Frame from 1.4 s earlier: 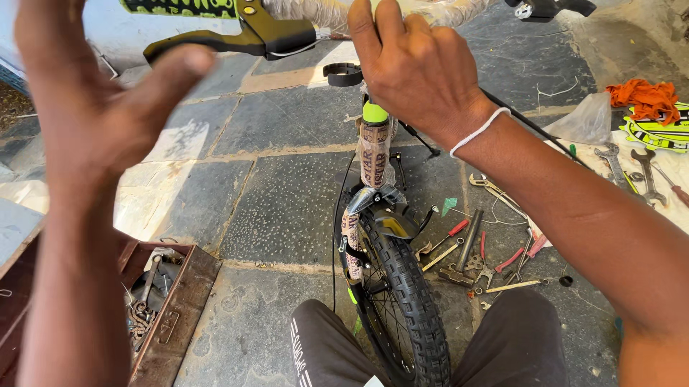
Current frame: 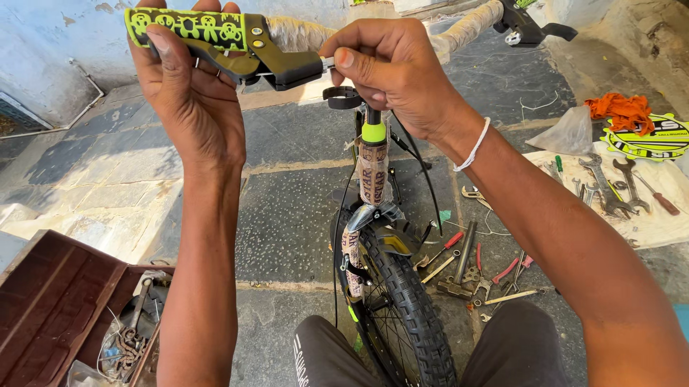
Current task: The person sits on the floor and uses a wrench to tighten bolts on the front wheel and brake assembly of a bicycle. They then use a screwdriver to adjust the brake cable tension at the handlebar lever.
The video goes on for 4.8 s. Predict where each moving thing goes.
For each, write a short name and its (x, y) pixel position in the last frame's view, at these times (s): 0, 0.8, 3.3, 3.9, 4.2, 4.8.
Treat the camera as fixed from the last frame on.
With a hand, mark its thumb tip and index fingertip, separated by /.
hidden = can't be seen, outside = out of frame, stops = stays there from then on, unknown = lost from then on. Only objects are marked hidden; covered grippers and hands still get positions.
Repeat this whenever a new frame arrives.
black and neon green bicycle: (374, 193) (361, 194) (352, 171) (374, 143) (355, 166) (342, 213)
black brake cable with metal end: (417, 156) (401, 163) (471, 118) (488, 154) (502, 200) (492, 171)
left hand: (158, 48)/(159, 9) (143, 50)/(149, 22) (429, 341)/(370, 286) (304, 266)/(317, 208) (344, 290)/(337, 230) (351, 236)/(354, 231)
right hand: (341, 56)/(326, 58) (351, 74)/(338, 81) (506, 97)/(524, 103) (492, 222)/(491, 221) (487, 194)/(491, 219) (433, 211)/(437, 204)

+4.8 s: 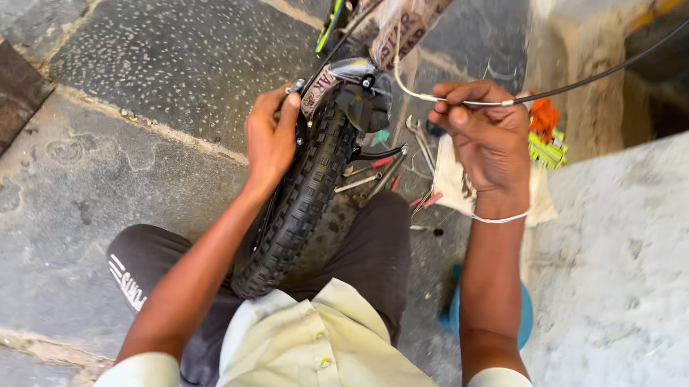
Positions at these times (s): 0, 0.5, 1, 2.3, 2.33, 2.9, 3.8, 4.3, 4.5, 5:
black and neon green bicycle: (361, 73) (354, 95) (351, 103) stops
black brake cable with metal end: (576, 85) (555, 69) (530, 111) (546, 118) (543, 112) (466, 75) (405, 75) (448, 57) (417, 63) (508, 39)
left hand: (293, 96)/(291, 88) (334, 107)/(337, 100) (338, 85)/(342, 84) (338, 264)/(343, 243) (335, 269)/(340, 249) (344, 293)/(341, 278) unknown
right hand: (460, 107)/(457, 98) (379, 54)/(386, 58) (343, 87)/(347, 67) (343, 293)/(343, 287) (342, 294)/(342, 289) (349, 268)/(351, 266) (391, 250)/(391, 246) (391, 249)/(391, 242) (399, 249)/(400, 235) (462, 251)/(464, 244)

